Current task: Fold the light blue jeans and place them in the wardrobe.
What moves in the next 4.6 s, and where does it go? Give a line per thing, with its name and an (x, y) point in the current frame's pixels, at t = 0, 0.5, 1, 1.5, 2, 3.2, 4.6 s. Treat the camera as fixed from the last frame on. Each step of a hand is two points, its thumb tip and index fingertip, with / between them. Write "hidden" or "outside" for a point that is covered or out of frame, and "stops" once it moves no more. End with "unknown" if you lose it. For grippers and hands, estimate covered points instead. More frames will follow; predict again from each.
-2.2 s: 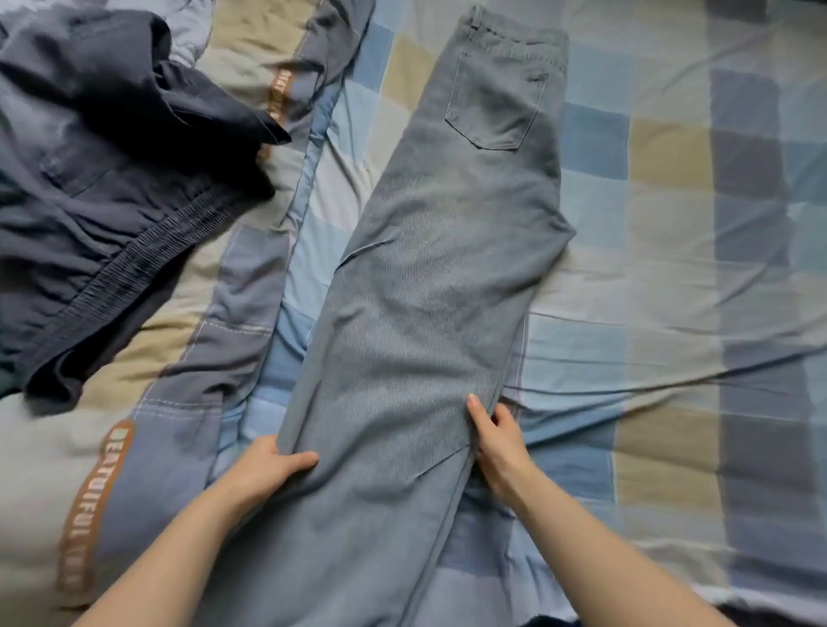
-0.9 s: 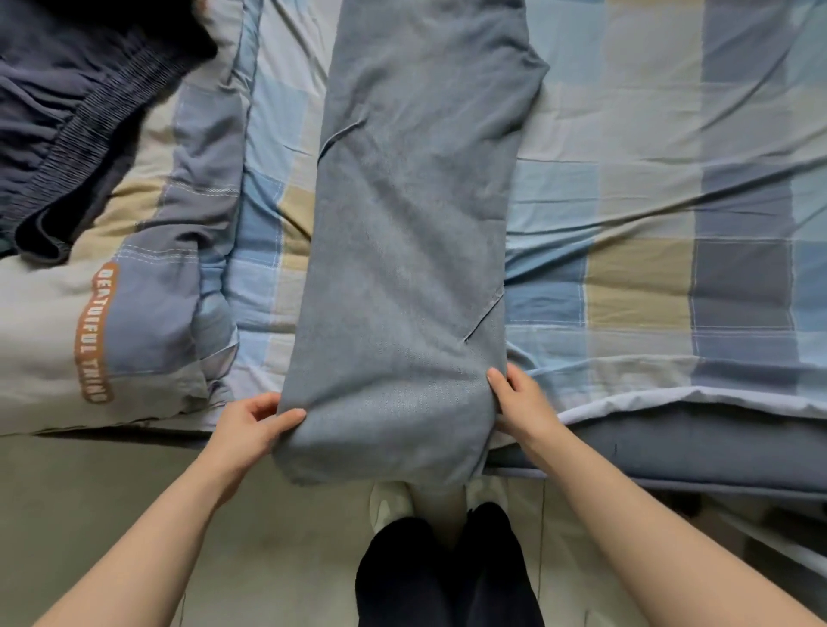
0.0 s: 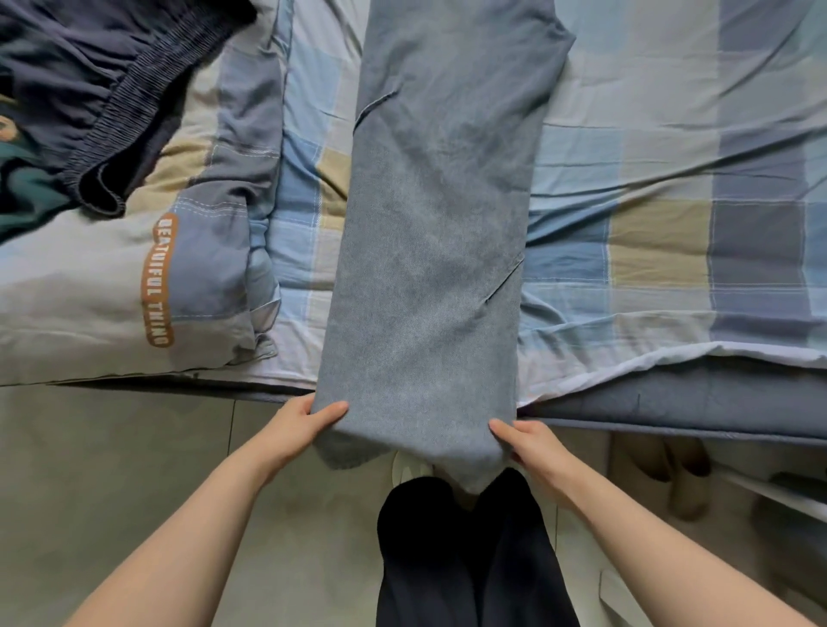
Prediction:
light blue jeans: (439, 181) (446, 186) (460, 90) (454, 120) (456, 119) (442, 135) (447, 111)
left hand: (349, 408)/(351, 402) (346, 453)/(346, 427) (299, 124)/(316, 141) (358, 263)/(350, 259) (352, 272)/(344, 274) (313, 292)/(301, 282) (371, 204)/(361, 196)
right hand: (486, 423)/(478, 436) (510, 439)/(513, 460) (603, 167)/(586, 169) (503, 263)/(508, 267) (507, 298)/(505, 294) (550, 319)/(549, 284) (510, 203)/(512, 200)

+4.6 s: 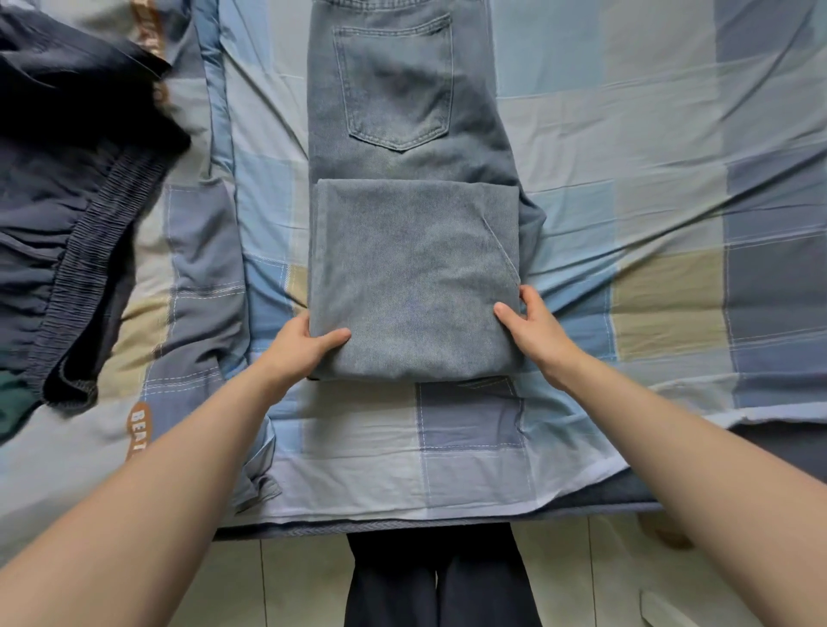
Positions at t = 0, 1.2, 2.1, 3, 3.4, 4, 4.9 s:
light blue jeans: (413, 213) (410, 263) (402, 251) (402, 261) (402, 261) (417, 290) (421, 275)
left hand: (349, 330)/(338, 315) (464, 344)/(447, 328) (452, 297)/(434, 292) (326, 315)/(370, 307) (336, 331)/(375, 308) (351, 354)/(330, 335) (321, 329)/(318, 327)
right hand: (496, 304)/(499, 292) (519, 287)/(530, 297) (474, 242)/(461, 284) (476, 299)/(443, 289) (481, 303)/(449, 292) (507, 323)/(508, 339) (493, 265)/(511, 269)

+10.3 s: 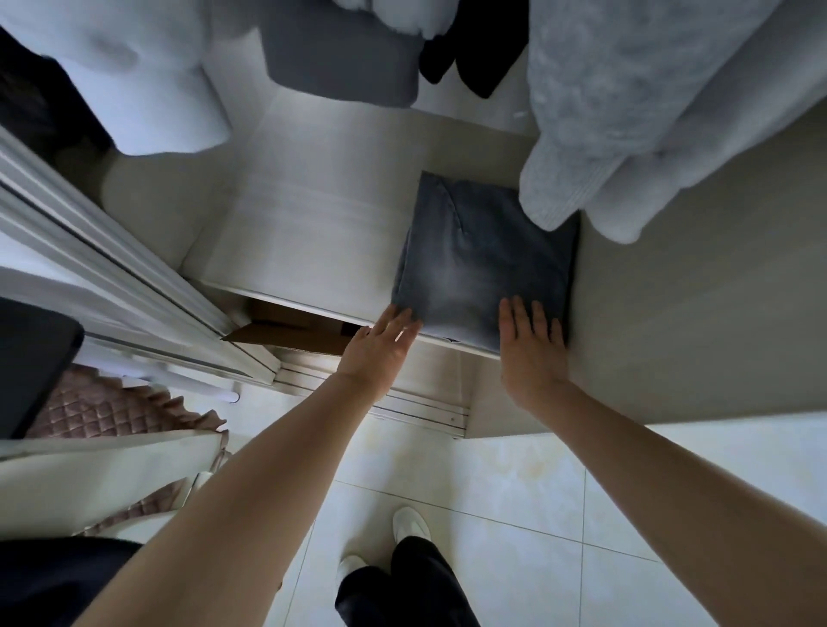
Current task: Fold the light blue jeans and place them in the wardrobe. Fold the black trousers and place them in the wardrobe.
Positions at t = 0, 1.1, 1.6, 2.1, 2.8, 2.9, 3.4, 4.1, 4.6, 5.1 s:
light blue jeans: (485, 261) (436, 337) (436, 337) (436, 337) hidden hidden hidden hidden hidden hidden
black trousers: (54, 575) (139, 570) (132, 566) (71, 597) outside outside outside outside outside outside
left hand: (385, 355)/(418, 309) outside outside unknown
right hand: (510, 352)/(511, 297) outside outside unknown

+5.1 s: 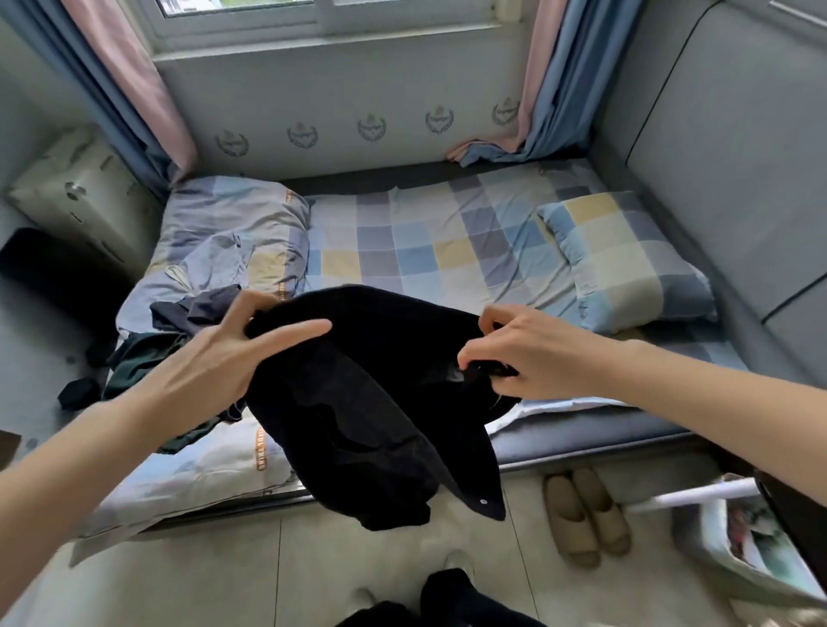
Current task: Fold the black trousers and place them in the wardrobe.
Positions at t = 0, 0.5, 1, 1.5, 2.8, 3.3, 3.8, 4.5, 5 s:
black trousers: (381, 407) (365, 435) (374, 387) (376, 389) (412, 317) (388, 299) (376, 243) (399, 313) (400, 323)
left hand: (248, 352)/(325, 314) (272, 313)/(299, 337) (224, 324)/(242, 346) (218, 381)/(255, 367) (244, 180)/(246, 198) (287, 220)/(276, 226) (308, 185)/(283, 165) (373, 392)/(346, 376) (374, 421)/(372, 398)
right hand: (489, 372)/(460, 363) (472, 466)/(430, 451) (485, 295)/(460, 300) (443, 298)/(483, 280) (575, 144)/(620, 161) (495, 197)/(508, 198) (430, 146)/(440, 137) (460, 350)/(472, 353) (468, 404)/(465, 402)

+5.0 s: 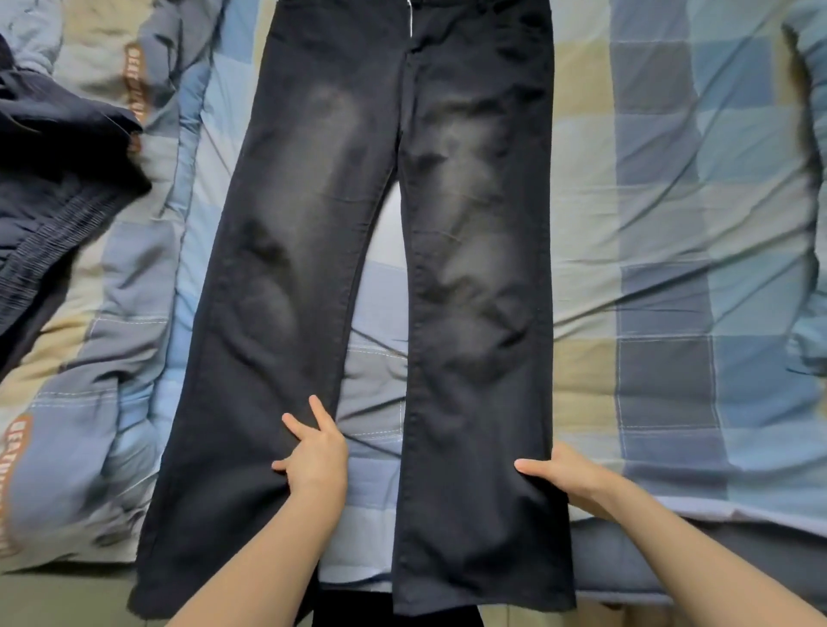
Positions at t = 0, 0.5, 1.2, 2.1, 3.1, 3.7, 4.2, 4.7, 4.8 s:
black trousers: (407, 239) (420, 279) (427, 259) (326, 217) (319, 214) (333, 238) stops
left hand: (306, 456)/(313, 398) (345, 569)/(350, 509) (483, 295)/(478, 302) (326, 263)/(331, 276) (280, 258)/(281, 279) (265, 263)/(266, 287) (277, 239)/(269, 237) (255, 153)/(255, 161) (254, 163)/(253, 171)
right hand: (514, 467)/(507, 453) (576, 592)/(583, 583) (480, 383)/(477, 328) (350, 63)/(363, 34) (312, 121)/(303, 120) (393, 183)/(396, 159) (446, 191)/(448, 188) (412, 219)/(418, 218) (423, 228)/(424, 230)

